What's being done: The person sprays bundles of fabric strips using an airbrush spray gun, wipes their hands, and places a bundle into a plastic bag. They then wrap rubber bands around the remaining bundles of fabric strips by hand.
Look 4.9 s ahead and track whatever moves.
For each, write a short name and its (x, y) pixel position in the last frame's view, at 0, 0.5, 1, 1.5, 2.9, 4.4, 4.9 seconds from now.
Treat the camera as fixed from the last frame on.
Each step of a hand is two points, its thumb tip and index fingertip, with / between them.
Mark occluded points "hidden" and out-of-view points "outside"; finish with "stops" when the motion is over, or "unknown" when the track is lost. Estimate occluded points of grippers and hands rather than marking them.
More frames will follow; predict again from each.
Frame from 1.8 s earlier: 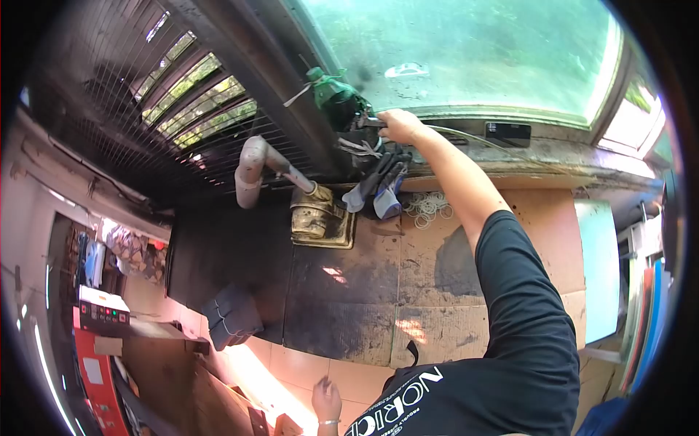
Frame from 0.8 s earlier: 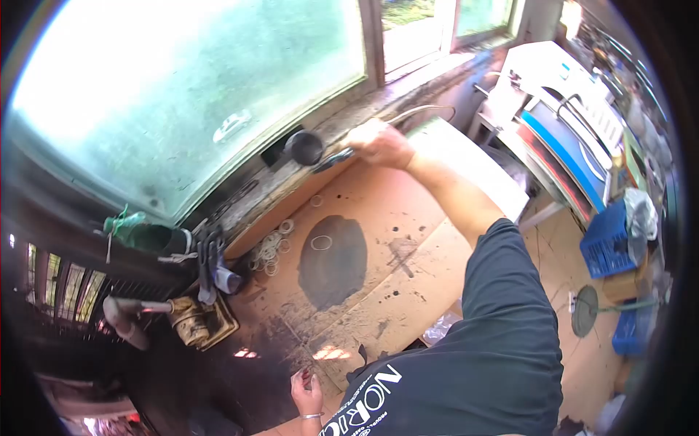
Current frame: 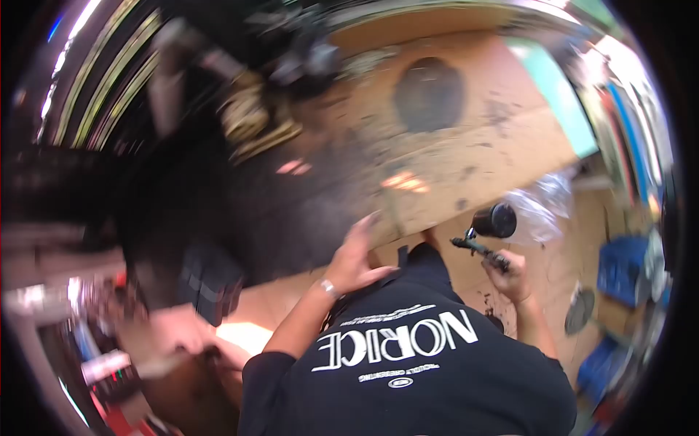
airbrush spray gun with paint cup and air hose: (485, 234) (284, 275) (286, 254) (257, 213) (216, 201) (219, 198) (223, 195)
tied bundle of dark fabric strips: (211, 281) (211, 281) (210, 273) (223, 283) (220, 304) (219, 301) (217, 299)
left hand: (393, 268)/(376, 214) (287, 297)/(256, 256) (200, 284)/(186, 272) (179, 248)/(185, 244) (186, 262)/(192, 259) (187, 265)/(186, 260) (190, 279)/(182, 269)
right hand: (486, 264)/(492, 263) (314, 292)/(309, 284) (291, 275)/(287, 257) (255, 236)/(261, 218) (213, 214)/(222, 213) (213, 217)/(222, 218) (221, 213)/(229, 216)

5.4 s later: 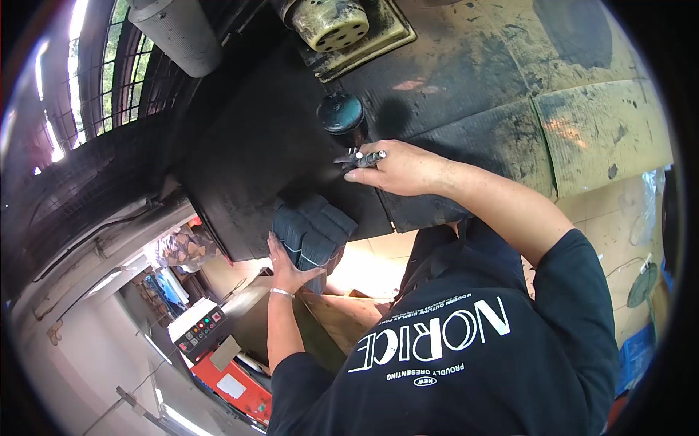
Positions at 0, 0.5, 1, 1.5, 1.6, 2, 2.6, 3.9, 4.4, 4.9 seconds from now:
airbrush spray gun with paint cup and air hose: (351, 142) (332, 188) (338, 143) (326, 138) (318, 142) (333, 153) (371, 160) (410, 210) (439, 199) (434, 216)
right hand: (351, 178)/(361, 176) (339, 237)/(348, 229) (339, 188)/(358, 186) (323, 187)/(345, 191) (322, 190)/(345, 194) (339, 207)/(354, 205) (374, 211)/(384, 210) (416, 258)/(416, 249) (441, 244)/(443, 239) (439, 259)/(438, 253)

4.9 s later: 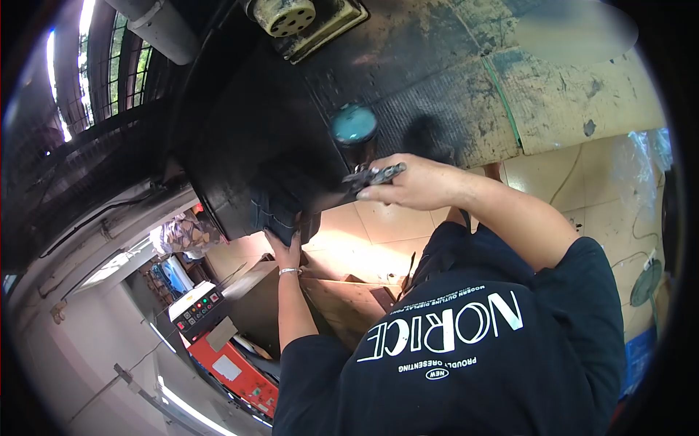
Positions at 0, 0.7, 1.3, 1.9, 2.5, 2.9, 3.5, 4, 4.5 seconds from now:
airbrush spray gun with paint cup and air hose: (362, 157) (347, 134) (328, 112) (296, 100) (283, 79) (277, 78) (388, 81) (433, 83) (368, 132)
left hand: (298, 232)/(266, 227) (302, 232)/(265, 226) (301, 233)/(264, 225) (300, 236)/(263, 226) (299, 234)/(262, 225) (300, 237)/(262, 228) (345, 261)/(322, 249) (344, 221)/(328, 192) (360, 256)/(356, 252)
right hand: (365, 196)/(373, 195) (349, 166)/(363, 169) (329, 139)/(343, 143) (296, 125)/(311, 135) (278, 108)/(289, 119) (275, 106)/(287, 110) (390, 113)/(390, 113) (434, 119)/(429, 115) (375, 166)/(378, 155)

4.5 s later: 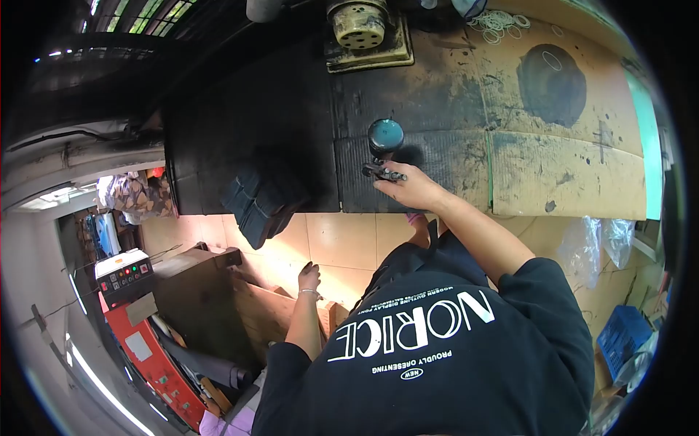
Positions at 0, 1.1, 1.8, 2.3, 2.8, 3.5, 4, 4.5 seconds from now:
airbrush spray gun with paint cup and air hose: (383, 156) (612, 203) (622, 122) (571, 60) (492, 5) outside outside outside
left hand: (317, 265)/(312, 261) (623, 231)/(637, 178) (642, 148)/(637, 100) unknown
right hand: (380, 184)/(382, 177) (592, 287)/(594, 283) unknown

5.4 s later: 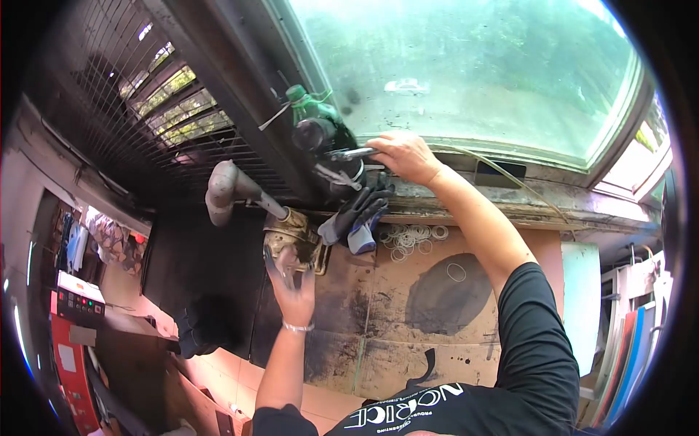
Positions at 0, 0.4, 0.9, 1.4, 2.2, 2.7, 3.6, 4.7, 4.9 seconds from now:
airbrush spray gun with paint cup and air hose: (328, 147) (342, 147) (345, 148) (343, 153) stops
small dark wiping cloth: hidden hidden (358, 265) (358, 265) (380, 253) (335, 308) hidden (403, 381) (405, 375)
left hand: (310, 269)/(276, 249) (327, 321)/(309, 307) (341, 321)/(332, 295) (344, 330)/(333, 298) (342, 346)/(339, 317) (335, 331)/(343, 311) (367, 343)/(377, 336) (393, 396)/(419, 383) (388, 385)/(407, 377)
right hand: (375, 157)/(371, 145) (376, 157)/(378, 147) (373, 162)/(375, 148) (384, 163)/(381, 145) (386, 238)/(384, 230) (327, 318)/(329, 311) (360, 329)/(373, 327) (425, 369)/(417, 379) (421, 369)/(411, 382)

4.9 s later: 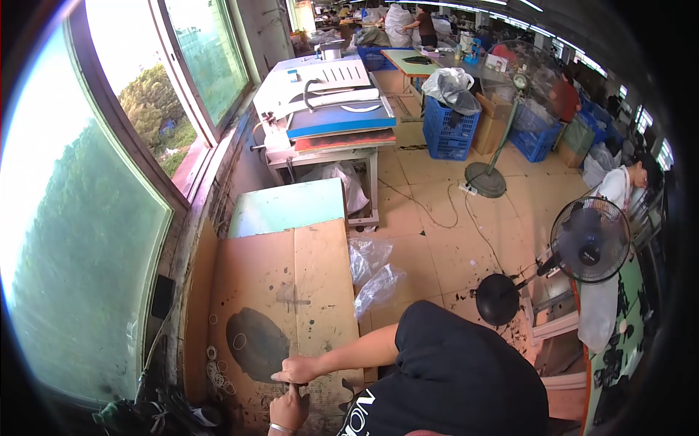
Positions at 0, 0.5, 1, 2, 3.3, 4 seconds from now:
small dark wiping cloth: (293, 387) (299, 397) (289, 394) (266, 385) (291, 368) hidden
left hand: (309, 398)/(295, 384) (318, 412)/(310, 394) (310, 420)/(293, 377) (268, 370)/(250, 356) (305, 366)/(285, 350) (353, 355)/(307, 318)
right hand: (274, 378)/(298, 381) (298, 401)/(309, 383) (279, 387)/(284, 365) (268, 394)/(273, 379) (293, 378)/(292, 365) (333, 360)/(339, 355)

